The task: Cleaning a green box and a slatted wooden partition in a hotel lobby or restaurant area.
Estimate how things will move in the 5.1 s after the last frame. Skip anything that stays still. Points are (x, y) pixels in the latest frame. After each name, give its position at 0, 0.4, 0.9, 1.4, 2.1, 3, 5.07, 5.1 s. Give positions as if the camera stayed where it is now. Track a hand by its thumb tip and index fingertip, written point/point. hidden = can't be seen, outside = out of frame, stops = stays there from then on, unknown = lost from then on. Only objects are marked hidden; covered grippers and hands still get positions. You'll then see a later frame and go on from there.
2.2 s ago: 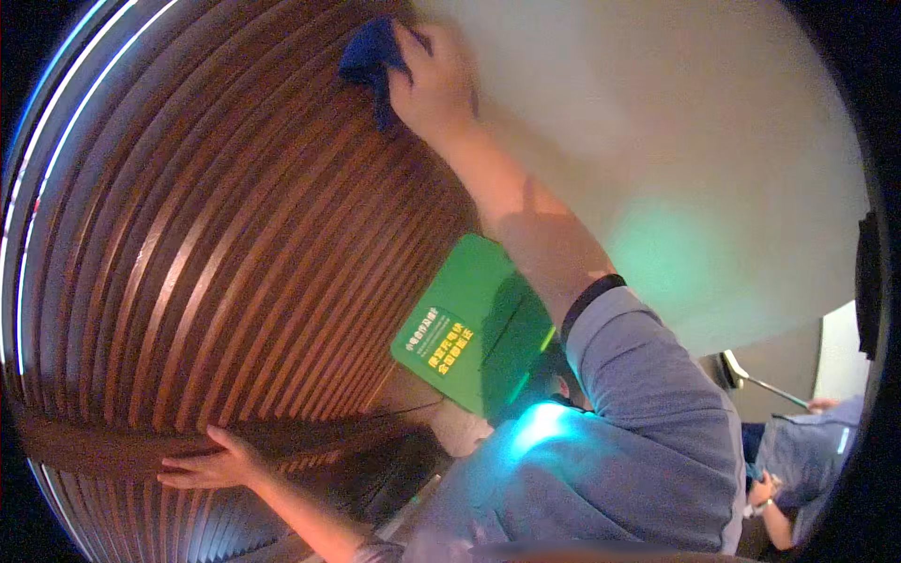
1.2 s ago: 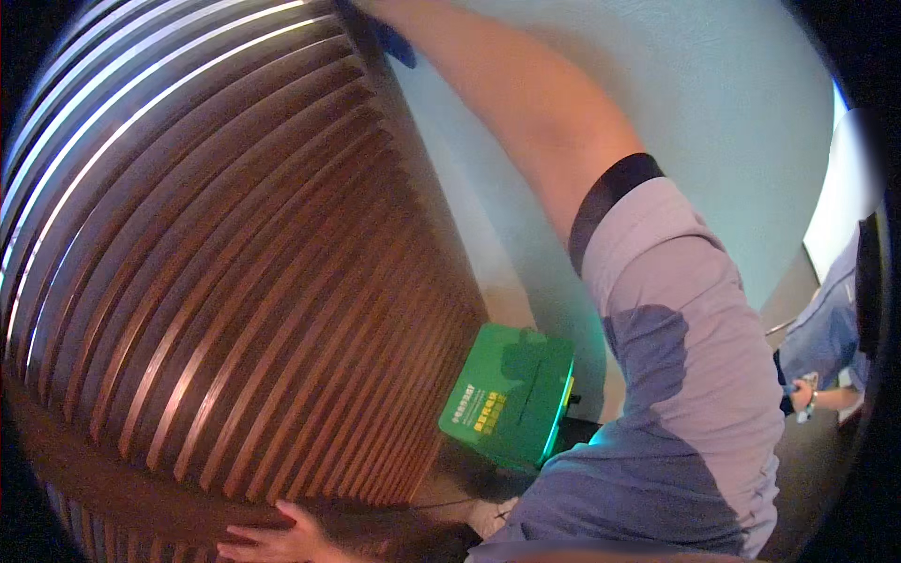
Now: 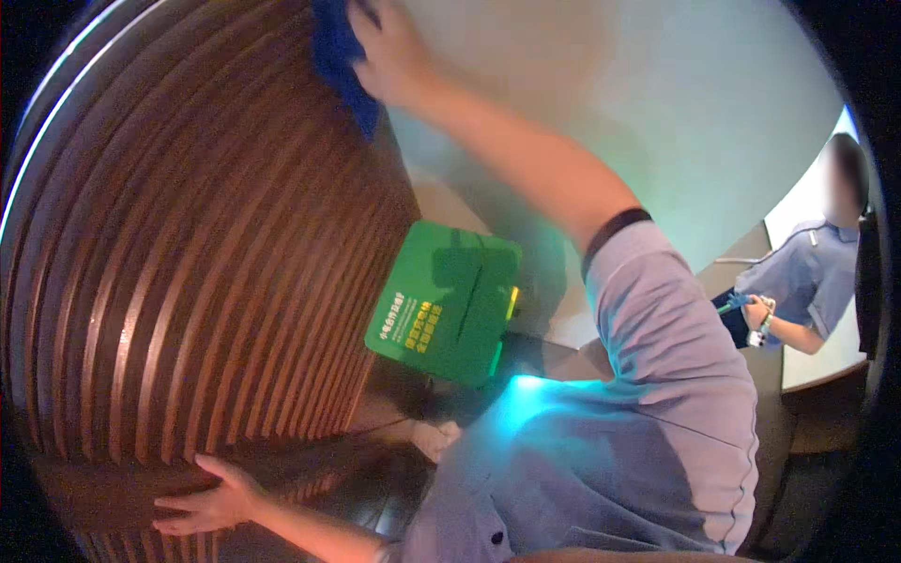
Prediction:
blue cleaning cloth: (339, 56) (418, 158) (412, 129) (384, 221) (274, 385) (236, 441) (270, 449) (270, 444)
left hand: (191, 445)/(151, 490) (181, 457)/(141, 520) (241, 452)/(206, 513) (267, 473)/(235, 538) (318, 430)/(283, 444) (296, 450)/(262, 469) (274, 443)/(225, 474) (272, 443)/(225, 476)
right hand: (365, 64)/(360, 23) (420, 161)/(426, 131) (430, 105)/(435, 47) (395, 216)/(397, 181) (295, 381)/(259, 360) (226, 415)/(199, 444) (288, 442)/(269, 442) (289, 440)/(270, 441)

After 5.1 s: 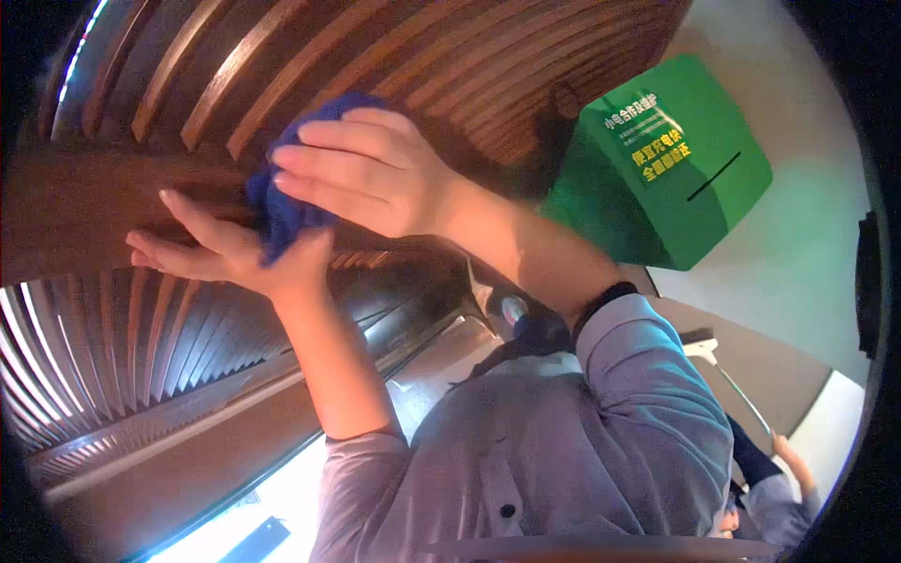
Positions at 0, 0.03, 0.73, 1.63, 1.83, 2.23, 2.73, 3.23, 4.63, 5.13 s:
blue cleaning cloth: (298, 176) (305, 168) (471, 35) (354, 169) (478, 92) (423, 112) (514, 61) (614, 23) (513, 37) (419, 122)
left hand: (314, 170)/(171, 180) (310, 168)/(170, 182) (280, 155)/(165, 190) (298, 152)/(185, 177) (303, 146)/(187, 172) (293, 152)/(185, 177) (301, 146)/(200, 164) (301, 146)/(210, 156) (260, 159)/(159, 179) (219, 200)/(107, 254)
right hand: (339, 184)/(307, 162) (344, 181)/(312, 160) (474, 68)/(467, 30) (366, 201)/(371, 149) (447, 104)/(480, 67) (420, 121)/(429, 83) (513, 47)/(552, 17) outside (479, 54)/(517, 27) (379, 161)/(404, 105)

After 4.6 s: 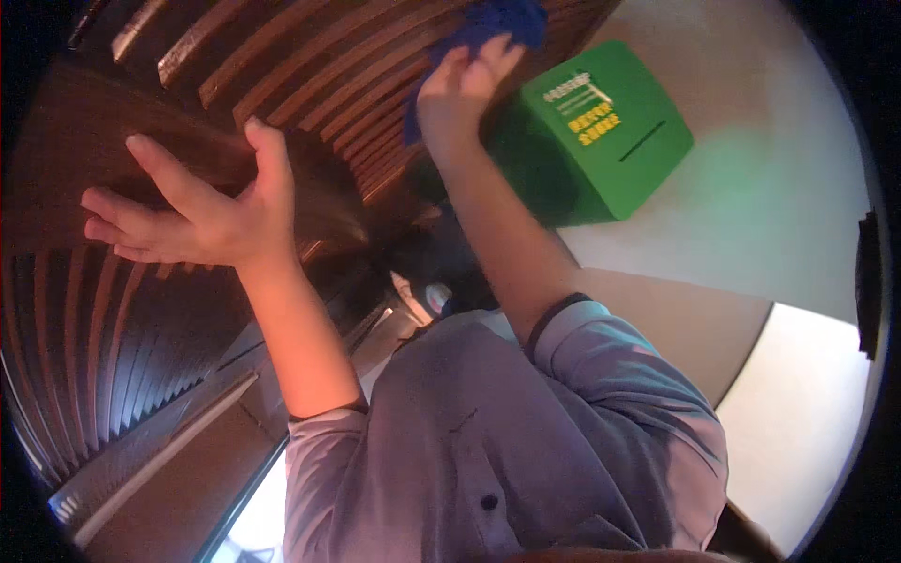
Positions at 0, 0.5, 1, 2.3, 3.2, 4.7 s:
blue cleaning cloth: (486, 35) (392, 102) (378, 146) (531, 56) (326, 197) (398, 180)
left hand: (250, 120)/(143, 125) (198, 163)/(69, 217) (160, 198)/(38, 279) (175, 164)/(55, 223) (208, 153)/(78, 200) (312, 240)/(254, 218)
right hand: (458, 46)/(487, 26) (349, 137)/(379, 85) (349, 165)/(373, 128) (488, 55)/(514, 53) (316, 230)/(331, 173) (404, 157)/(400, 159)

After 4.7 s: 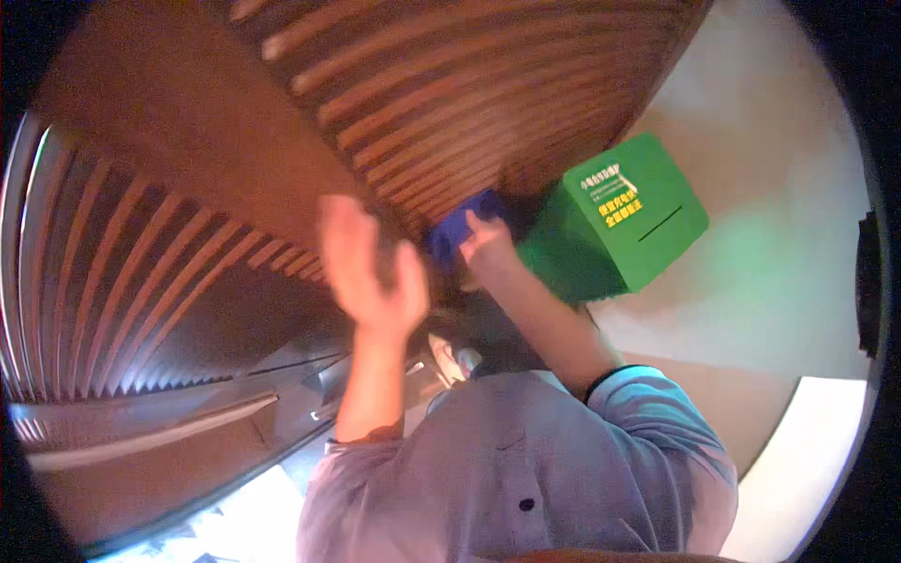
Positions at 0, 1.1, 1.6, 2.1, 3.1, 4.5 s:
blue cleaning cloth: (462, 228) (460, 214) (517, 190) (566, 150) (651, 68) outside
left hand: (405, 243)/(378, 214) (455, 213)/(448, 207) (518, 193)/(516, 191) (557, 162)/(558, 182) (641, 73)/(625, 79) (214, 191)/(122, 269)
right hand: (470, 211)/(466, 212) (690, 321)/(664, 316) (737, 305)/(715, 311) (671, 379)/(655, 378) (669, 103)/(680, 67) unknown

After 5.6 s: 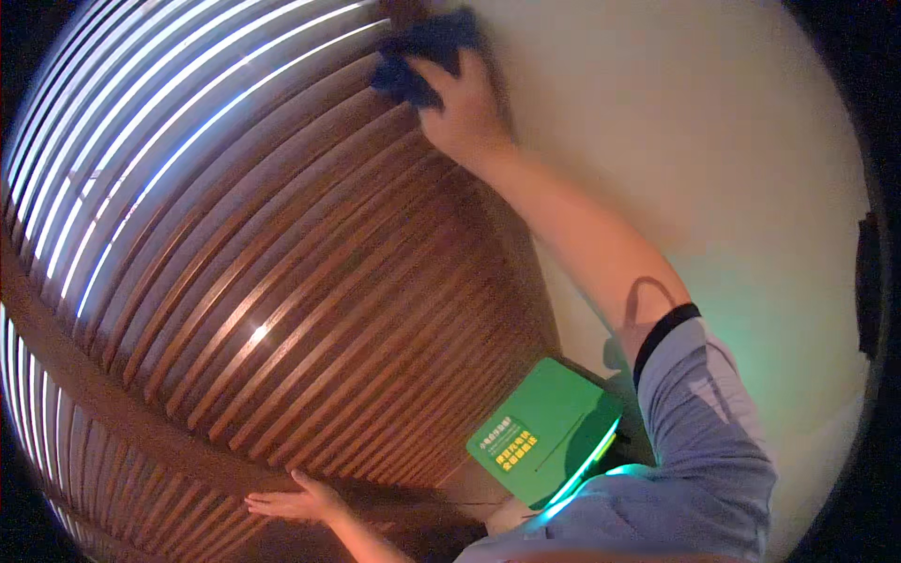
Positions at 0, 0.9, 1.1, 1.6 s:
blue cleaning cloth: (420, 62) (110, 160) (271, 52) (352, 63)
right hand: (426, 97)/(415, 52) (137, 166)/(97, 167) (288, 41)/(254, 6) (362, 45)/outside

